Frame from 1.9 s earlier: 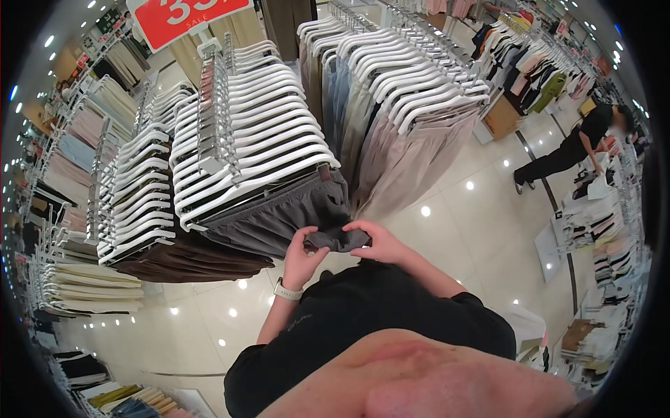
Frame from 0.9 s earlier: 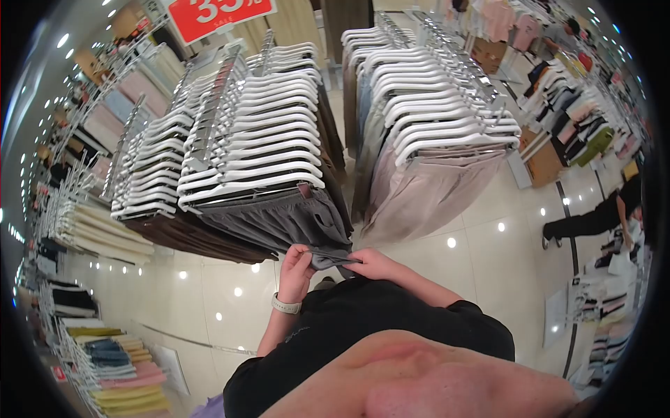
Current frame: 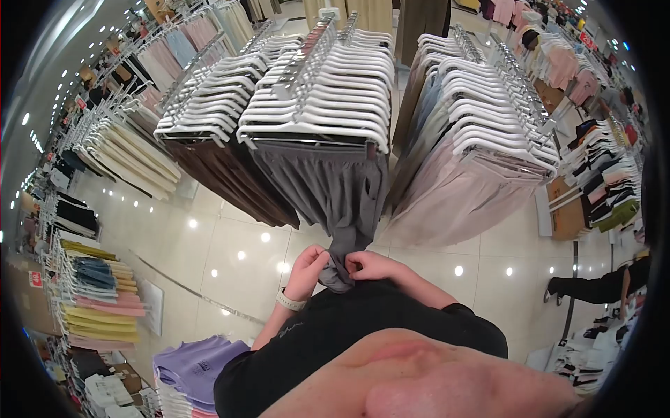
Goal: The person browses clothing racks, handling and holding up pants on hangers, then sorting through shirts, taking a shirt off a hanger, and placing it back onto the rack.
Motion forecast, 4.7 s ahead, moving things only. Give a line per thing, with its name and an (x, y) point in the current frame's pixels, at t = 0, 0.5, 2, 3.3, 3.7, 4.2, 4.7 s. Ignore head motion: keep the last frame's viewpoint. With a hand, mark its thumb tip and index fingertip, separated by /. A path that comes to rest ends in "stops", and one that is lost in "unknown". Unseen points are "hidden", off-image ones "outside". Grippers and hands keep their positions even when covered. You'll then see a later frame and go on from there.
gray pants on white hanger: (340, 201) (323, 210) (329, 186) stops
pale pink drawstring pants on white hanger: (463, 204) (463, 204) (463, 204) (464, 214) (458, 217) (453, 220) (447, 241)
left hand: (327, 255)/(328, 258) (286, 296)/(287, 295) (368, 247)/(369, 243) (458, 194)/(458, 188) (445, 210)/(447, 211) (439, 254)/(433, 243) (420, 304)/(419, 291)
right hand: (351, 277)/(353, 272) (314, 291)/(309, 285) (472, 232)/(471, 227) (522, 203)/(516, 199) (498, 234)/(493, 229) (486, 255)/(482, 248) (450, 303)/(449, 290)

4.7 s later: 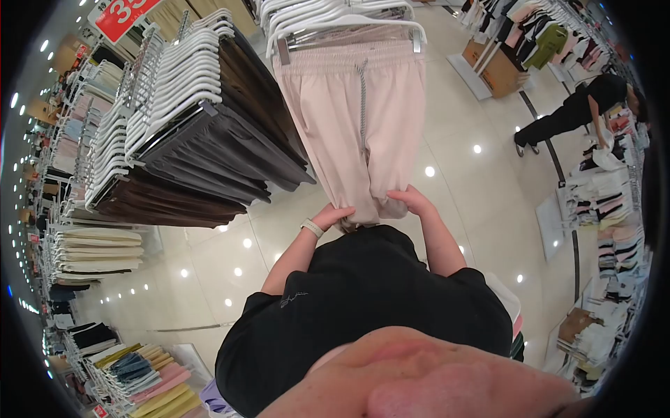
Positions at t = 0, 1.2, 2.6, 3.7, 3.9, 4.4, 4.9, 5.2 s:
pale pink drawstring pants on white hanger: (361, 141) (349, 160) (367, 150) (372, 118) (372, 116) (376, 117) (370, 124) (372, 124)
left hand: (354, 208)/(353, 197) (347, 259)/(340, 238) (392, 234)/(386, 214) (402, 184)/(394, 168) (384, 174)/(383, 165) (387, 185)/(382, 168) (384, 201)/(385, 192) (369, 197)/(374, 190)
right hand: (389, 192)/(386, 182) (355, 256)/(347, 249) (415, 195)/(397, 195) (419, 169)/(409, 166) (422, 161)/(424, 143) (424, 184)/(416, 164) (424, 193)/(420, 191) (428, 187)/(425, 185)

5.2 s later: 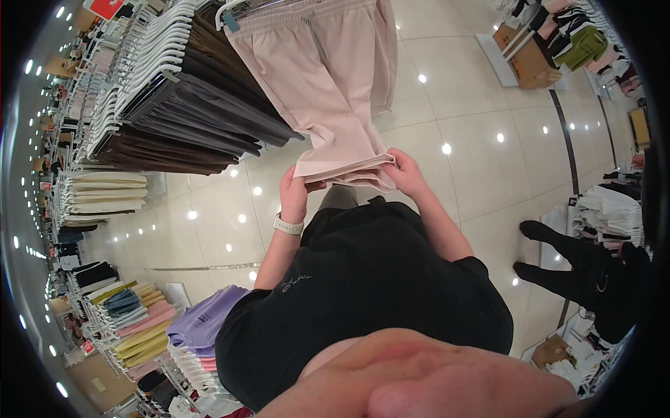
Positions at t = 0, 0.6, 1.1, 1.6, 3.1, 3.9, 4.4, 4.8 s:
left hand: (303, 166)/(315, 159) (359, 192)/(359, 185) (312, 179)/(298, 136) (314, 179)/(317, 167) (306, 174)/(310, 166) (294, 179)/(296, 170) (292, 171)/(292, 164) (301, 171)/(301, 165)
right hand: (382, 165)/(379, 162) (385, 156)/(375, 150) (386, 172)/(377, 167) (388, 177)/(379, 176) (393, 163)/(389, 160) (384, 171)/(374, 171) (370, 174)/(369, 165) (381, 171)/(378, 161)

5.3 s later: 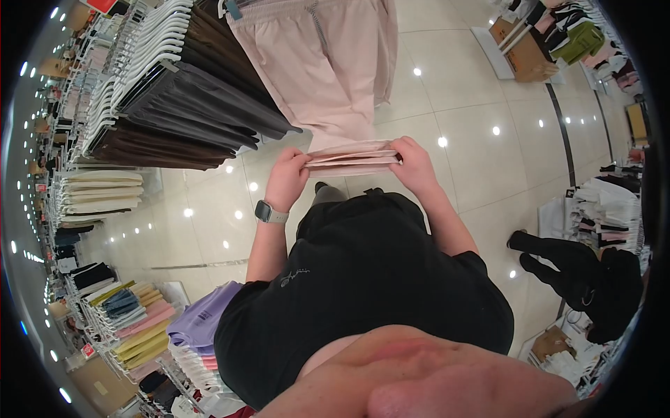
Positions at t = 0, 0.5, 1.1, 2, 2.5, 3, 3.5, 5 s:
gray pants on white hanger: (205, 106) (205, 106) (205, 106) (205, 106) (205, 106) (205, 106) (205, 106) (188, 117)
pale pink drawstring pants on white hanger: (329, 79) (321, 74) (321, 76) (321, 80) (312, 77) (278, 56) stops
left hand: (305, 167)/(309, 160) (305, 177)/(306, 172) (298, 175)/(299, 168) (312, 196)/(312, 194) (295, 203)/(294, 202) (225, 228)/(225, 229) (188, 191)/(188, 185) (127, 130)/(124, 120)
right hand: (393, 162)/(391, 152) (394, 162)/(392, 155) (389, 157)/(389, 151) (373, 173)/(372, 167) (362, 188)/(360, 184) (338, 181)/(343, 179) (250, 107)/(251, 98) (184, 81)/(191, 76)

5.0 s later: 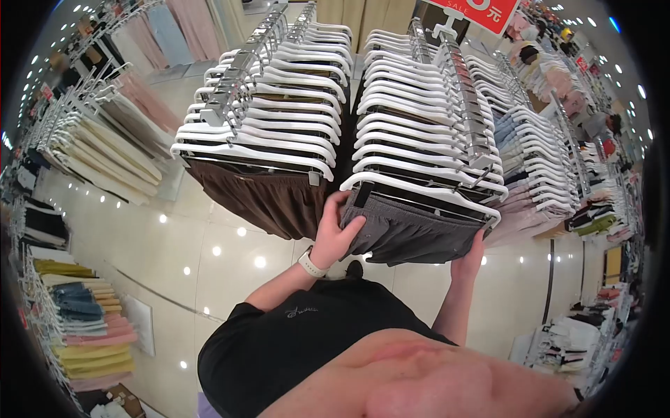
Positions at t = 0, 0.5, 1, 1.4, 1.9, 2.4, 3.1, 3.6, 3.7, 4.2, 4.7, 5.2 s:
gray pants on white hanger: (410, 236) (407, 253) (393, 252) (389, 276) (387, 289) (380, 269) (369, 243) (374, 233) (378, 229) (380, 223) (399, 216) (399, 216)
left hand: (361, 217)/(349, 189) (361, 266)/(363, 254) (366, 324)/(368, 311) (377, 376)/(378, 361) (371, 400)/(369, 388) (357, 355)/(361, 333) (338, 322)/(347, 310) (337, 275)/(344, 266) (334, 265)/(339, 252) (326, 233)/(325, 218) (356, 233)/(361, 225) (456, 268)/(449, 270)
right hand: (480, 230)/(472, 219) (412, 272)/(425, 257) (381, 319)/(389, 296) (370, 366)/(370, 347) (366, 380)/(364, 357) (347, 360)/(341, 344) (332, 300)/(339, 277) (359, 290)/(368, 275) (381, 288)/(386, 274) (423, 294)/(422, 291) (476, 265)/(473, 265) (488, 277)/(482, 287)

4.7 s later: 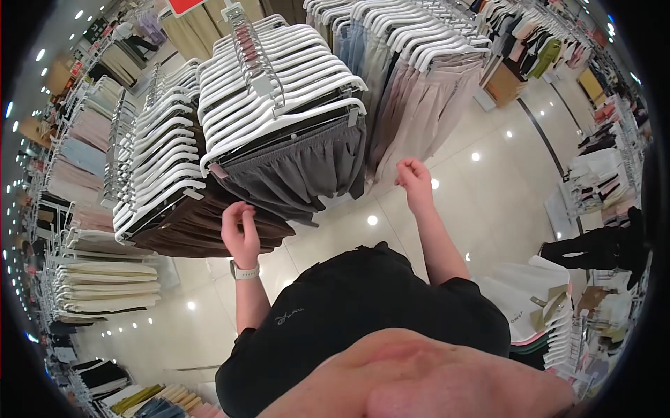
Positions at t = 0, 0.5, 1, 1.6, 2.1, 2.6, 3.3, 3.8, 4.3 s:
gray pants on white hanger: (298, 176) (298, 176) (298, 176) (298, 176) (298, 176) (304, 177) (316, 186) (331, 208) (346, 217)
left hand: (246, 212)/(244, 203) (370, 183)/(360, 189) (388, 172)/(377, 182) (321, 178)/(331, 173) (282, 185)/(285, 179) (249, 194)/(238, 186) (296, 224)/(288, 218) (359, 258)/(369, 248) (363, 284)/(385, 271)
right hand: (401, 166)/(398, 168) (432, 168)/(432, 182) (425, 183)/(428, 196) (391, 173)/(384, 175) (354, 158)/(349, 156) (357, 134)/(358, 120) (356, 188)/(355, 178) (386, 251)/(369, 245) (394, 262)/(375, 268)

